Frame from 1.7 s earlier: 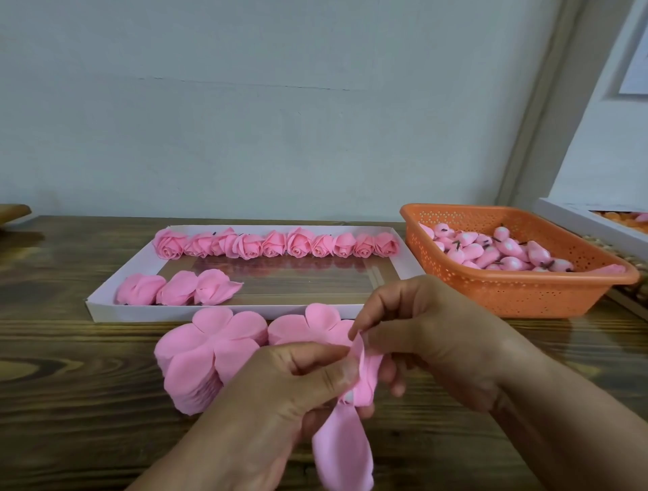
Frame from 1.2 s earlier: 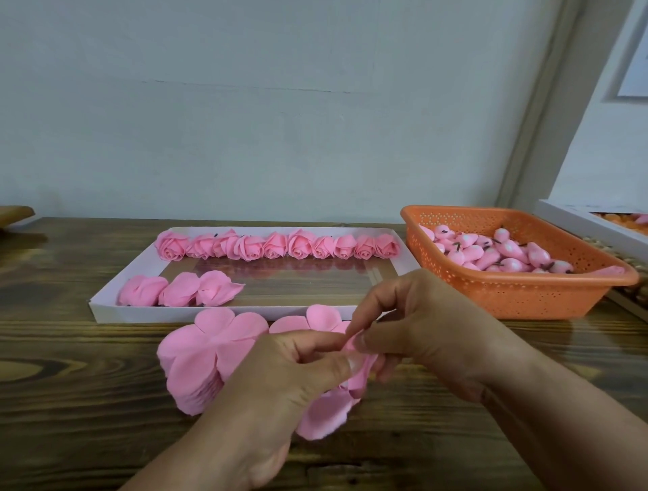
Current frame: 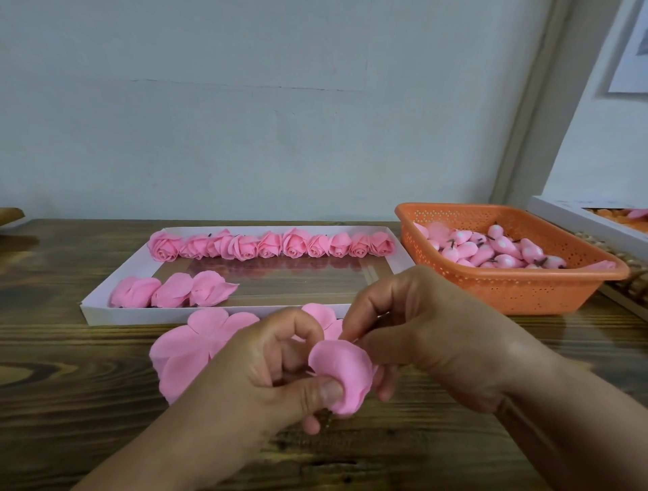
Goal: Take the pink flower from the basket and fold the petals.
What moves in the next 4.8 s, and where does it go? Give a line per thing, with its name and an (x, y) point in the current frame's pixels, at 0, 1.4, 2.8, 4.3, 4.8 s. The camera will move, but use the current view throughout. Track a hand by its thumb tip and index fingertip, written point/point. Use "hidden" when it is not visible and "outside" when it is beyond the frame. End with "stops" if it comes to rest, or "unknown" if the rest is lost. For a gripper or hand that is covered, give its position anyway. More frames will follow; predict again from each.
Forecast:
pink foam rosebud: (349, 378) (345, 325) (358, 361) (355, 333) (345, 320)
left hand: (350, 400)/(343, 366) (344, 338)/(365, 311) (346, 342)/(368, 344) (357, 351)/(376, 316) (351, 340)/(344, 299)
right hand: (352, 360)/(343, 363) (372, 326)/(355, 296) (360, 331)/(353, 337) (370, 331)/(357, 327) (356, 301)/(357, 317)

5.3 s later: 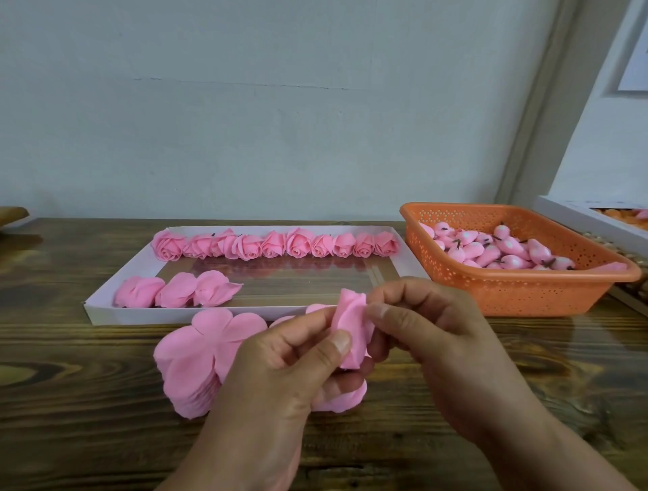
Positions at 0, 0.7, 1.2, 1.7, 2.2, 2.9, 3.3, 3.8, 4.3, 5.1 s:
pink foam rosebud: (351, 327) (353, 354) (373, 312) (373, 310) (380, 309) (371, 308) (369, 307) (374, 306) (371, 287) (374, 264)
pink five-petal foam sheet: (212, 342) (212, 342) (212, 342) (212, 342) (212, 342) (212, 342) (212, 342) (211, 334) (259, 299) (336, 306)
left hand: (357, 350)/(371, 301) (347, 357)/(344, 332) (229, 310)/(247, 299) (241, 320)/(246, 325) (249, 310)/(241, 321) (243, 321)/(262, 312) (247, 319)/(252, 320) (234, 292)/(234, 308) (269, 270)/(285, 262) (322, 281)/(328, 285)
right hand: (368, 313)/(359, 322) (354, 345)/(356, 346) (381, 302)/(382, 310) (381, 300)/(382, 307) (387, 298)/(387, 304) (379, 299)/(379, 305) (377, 296)/(376, 302) (382, 295)/(379, 300) (383, 272)/(383, 282) (387, 248)/(389, 258)

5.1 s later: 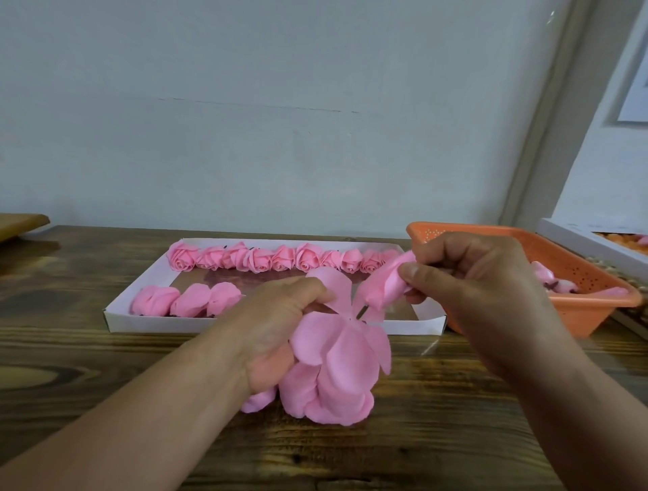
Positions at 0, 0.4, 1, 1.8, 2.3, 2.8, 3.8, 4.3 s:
pink foam rosebud: (385, 282) (373, 305) (366, 307) (358, 341) (360, 330) (355, 328) (349, 322) (352, 316)
pink five-petal foam sheet: (351, 322) (356, 331) (359, 334) (365, 363) (364, 361) (359, 360) (354, 359) (351, 357)
left hand: (334, 297)/(339, 301) (344, 305)/(354, 308) (345, 317)/(374, 309) (354, 301)/(382, 340) (375, 335)/(370, 318) (349, 312)/(371, 322) (351, 325)/(357, 303) (355, 330)/(362, 301)
right hand: (397, 269)/(399, 278) (379, 289)/(379, 302) (372, 301)/(375, 314) (374, 328)/(377, 351) (360, 314)/(370, 329) (357, 315)/(363, 325) (384, 341)/(392, 358) (384, 349)/(368, 322)

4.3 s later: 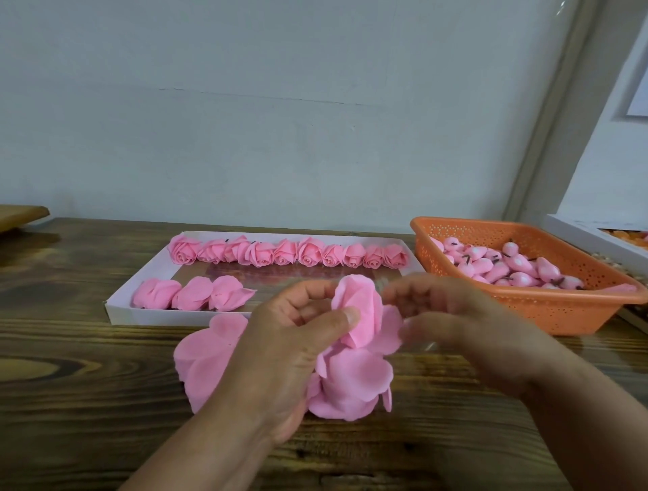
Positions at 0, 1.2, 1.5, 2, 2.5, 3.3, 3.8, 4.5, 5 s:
pink foam rosebud: (358, 310) (364, 326) (357, 335) (369, 308) (356, 330) (363, 343) (369, 335) (367, 337) (363, 345)
pink five-petal foam sheet: (361, 351) (362, 367) (358, 371) (355, 343) (353, 360) (368, 378) (373, 374) (374, 385) (371, 382)
left hand: (362, 324)/(368, 294) (365, 333)/(374, 316) (355, 334)/(366, 322) (359, 343)/(365, 346) (326, 309)/(353, 322) (331, 293)/(383, 320) (365, 341)/(387, 334) (375, 351)/(400, 341) (377, 354)/(368, 341)
right hand: (390, 344)/(373, 316) (367, 327)/(353, 317) (358, 326)/(350, 325) (376, 301)/(372, 305) (363, 321)/(355, 325) (363, 332)/(360, 340) (368, 317)/(367, 326) (348, 336)/(353, 333) (358, 329)/(360, 335)

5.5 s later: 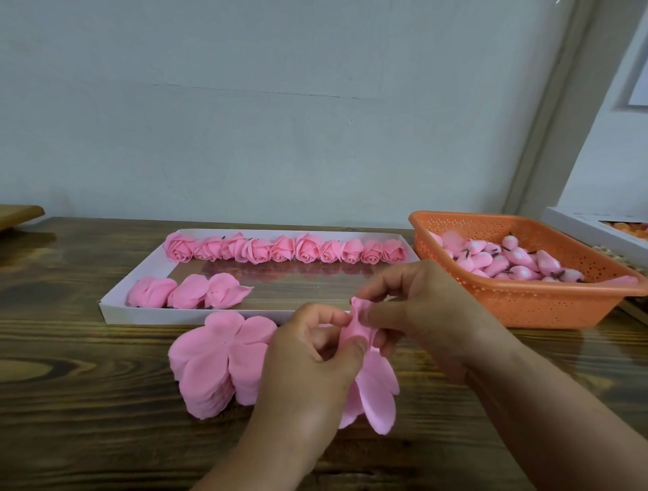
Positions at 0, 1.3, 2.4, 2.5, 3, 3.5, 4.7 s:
pink foam rosebud: (359, 326) (351, 308) (351, 309) (353, 310) (350, 306) (349, 298) (346, 316)
pink five-petal foam sheet: (367, 365) (348, 340) (349, 342) (351, 342) (349, 338) (347, 328) (344, 343)
left hand: (364, 335)/(363, 325) (354, 304)/(339, 282) (349, 306)/(366, 306) (351, 306)/(368, 308) (347, 299)/(361, 300) (349, 297)/(360, 298) (351, 310)/(354, 287)
right hand: (353, 314)/(351, 316) (368, 289)/(355, 291) (350, 295)/(347, 288) (348, 293)/(349, 292) (348, 295)/(344, 284) (343, 280)/(338, 264) (350, 320)/(341, 298)

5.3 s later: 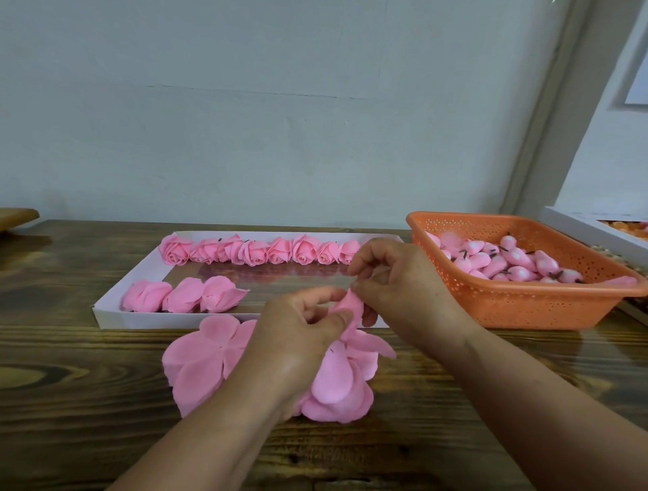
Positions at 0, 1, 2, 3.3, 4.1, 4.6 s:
pink foam rosebud: (348, 312) (355, 289) (360, 296) (369, 322) (365, 314) (359, 307)
pink five-petal foam sheet: (345, 339) (353, 304) (359, 312) (371, 338) (369, 331) (364, 326)
left hand: (351, 311)/(357, 290) (349, 297)/(362, 283) (358, 292)/(372, 287) (370, 320)/(384, 300) (358, 300)/(375, 299) (347, 297)/(363, 285)
right hand: (361, 282)/(352, 278) (353, 289)/(358, 291) (351, 281)/(362, 291) (353, 291)/(358, 290) (368, 299)/(351, 303) (354, 289)/(348, 287)

